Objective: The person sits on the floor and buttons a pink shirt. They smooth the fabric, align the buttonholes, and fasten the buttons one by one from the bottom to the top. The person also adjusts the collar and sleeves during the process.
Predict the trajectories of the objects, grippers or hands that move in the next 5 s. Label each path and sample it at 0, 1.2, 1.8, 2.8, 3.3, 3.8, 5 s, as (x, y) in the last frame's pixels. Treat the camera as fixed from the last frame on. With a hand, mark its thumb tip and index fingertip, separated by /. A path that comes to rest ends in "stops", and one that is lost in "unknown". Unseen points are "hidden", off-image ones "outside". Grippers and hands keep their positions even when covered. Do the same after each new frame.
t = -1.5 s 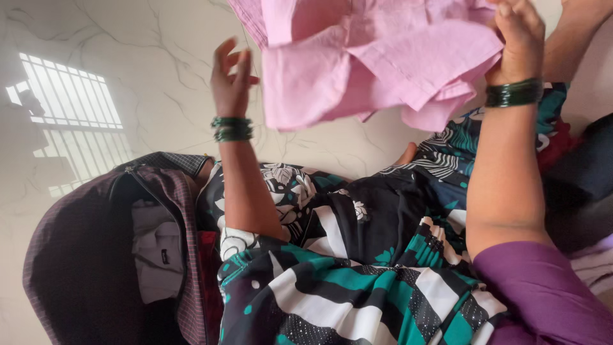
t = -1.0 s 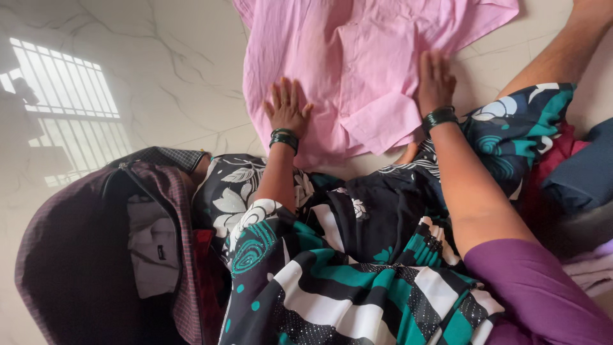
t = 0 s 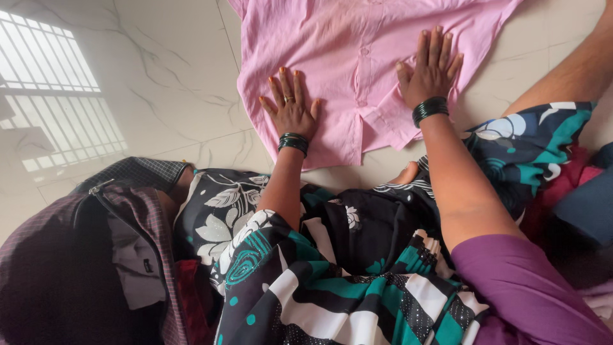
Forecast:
pink button-up shirt: (364, 48) (347, 50) (340, 72) (339, 84) (340, 88) (340, 93) (345, 96)
left hand: (319, 100)/(295, 70) (310, 114)/(282, 86) (341, 147)/(342, 136) (344, 161)/(340, 160) stops
right hand: (399, 66)/(427, 31) (357, 128)/(361, 110) (352, 146)/(350, 142) (351, 161)/(351, 158) (351, 162)/(352, 159) (349, 167)/(351, 160) (351, 169)/(352, 160)

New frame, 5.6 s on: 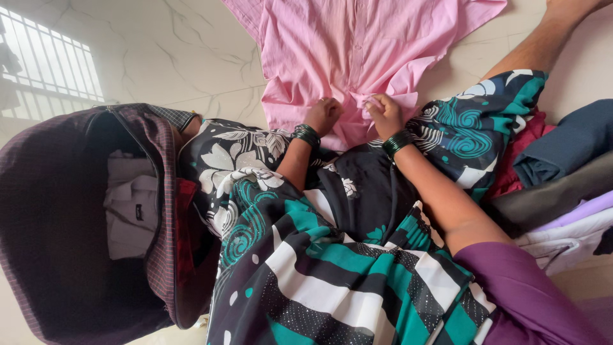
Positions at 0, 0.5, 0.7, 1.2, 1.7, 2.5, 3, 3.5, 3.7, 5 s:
left hand: (334, 116)/(334, 110) (338, 97)/(343, 76) (334, 97)/(331, 87) (343, 101)/(343, 96) (346, 111)/(347, 104) stops
right hand: (368, 106)/(368, 101) (361, 140)/(355, 131) (371, 141)/(368, 137) (366, 144)/(364, 139) (348, 112)/(354, 102) (362, 111)/(363, 112) (365, 110)/(364, 110) (366, 116)/(363, 110) (366, 114)/(362, 110) (364, 119)/(363, 112)

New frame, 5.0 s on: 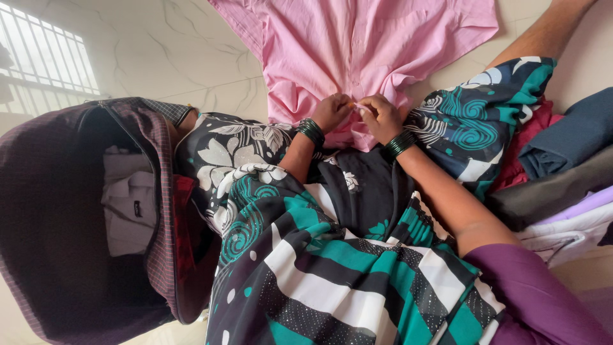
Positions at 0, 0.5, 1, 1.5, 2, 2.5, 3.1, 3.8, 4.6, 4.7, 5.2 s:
pink button-up shirt: (352, 43) (351, 44) (348, 40) (350, 47) (351, 49) (353, 49) (351, 49) (354, 50) (353, 55) stops
left hand: (347, 107)/(348, 94) (339, 101)/(340, 88) (338, 89)/(335, 73) (347, 107)/(348, 97) (355, 112)/(355, 108) (353, 112)/(351, 110) (353, 109)/(350, 105) (354, 106)/(352, 104) (351, 117)/(346, 114) (350, 117)/(346, 115) (348, 113)/(349, 111)
right hand: (363, 112)/(362, 105) (375, 109)/(370, 104) (368, 135)/(361, 132) (351, 107)/(361, 107) (363, 111)/(364, 109) (360, 112)/(361, 111) (361, 110)/(364, 107) (357, 114)/(358, 103) (360, 120)/(359, 116) (360, 120)/(358, 116) (355, 121)/(357, 113)

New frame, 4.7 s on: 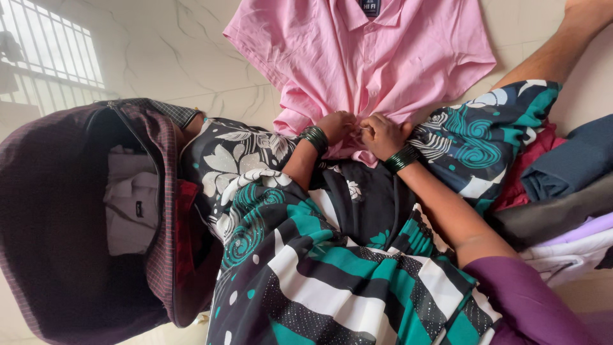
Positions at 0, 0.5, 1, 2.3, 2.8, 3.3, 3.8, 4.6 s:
pink button-up shirt: (362, 67) (360, 69) (357, 74) (376, 94) (360, 89) stops
left hand: (355, 126)/(351, 124) (354, 122)/(355, 120) (354, 122)/(352, 120) (356, 93)/(355, 88) (356, 100)/(357, 94) (361, 103)/(360, 93) (361, 104)/(359, 99) (357, 102)/(358, 108)
right hand: (366, 129)/(364, 125) (361, 129)/(363, 122) (364, 127)/(364, 124) (449, 107)/(450, 90) (367, 99)/(366, 91) (368, 104)/(369, 102) (367, 108)/(368, 99) (362, 116)/(366, 107)

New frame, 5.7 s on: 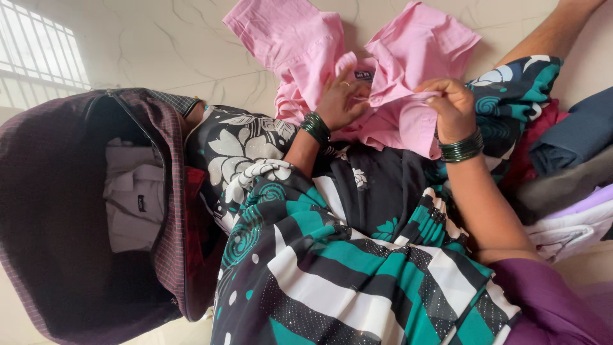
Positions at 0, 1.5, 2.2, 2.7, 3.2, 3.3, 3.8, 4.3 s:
pink button-up shirt: (374, 84) (371, 80) (372, 79) (376, 83) (373, 82) (374, 82) (389, 107) (344, 113)
left hand: (366, 107)/(366, 92) (377, 99)/(373, 92) (377, 103)/(375, 93) (370, 96)/(365, 90) (255, 61)/(258, 54) (245, 62)/(247, 54) (334, 160)/(329, 147) (254, 185)/(233, 150)
right hand: (428, 101)/(427, 93) (389, 97)/(387, 95) (390, 99)/(387, 99) (409, 81)/(406, 85) (502, 69)/(506, 64) (516, 70)/(520, 65) (594, 119)/(601, 104) (398, 164)/(390, 159)

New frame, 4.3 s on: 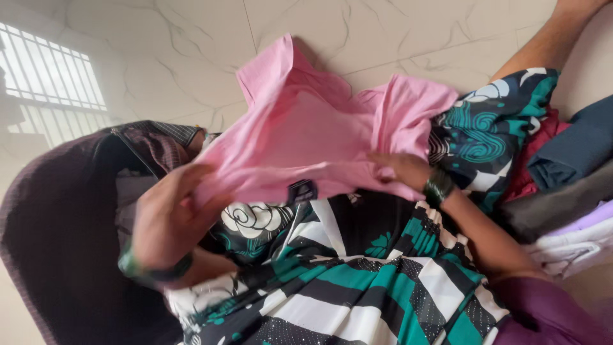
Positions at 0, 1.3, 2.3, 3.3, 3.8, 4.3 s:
pink button-up shirt: (321, 129) outside outside (403, 4) (386, 8) (373, 0)
left hand: (235, 204)/(212, 174) outside (283, 82)/(283, 75) (284, 80)/(280, 68) (213, 60)/(201, 49) (270, 67)/(263, 36)
right hand: (381, 172)/(374, 167) outside (475, 35)/(497, 5) (411, 84)/(435, 46) (372, 127)/(369, 114) (392, 87)/(404, 52)

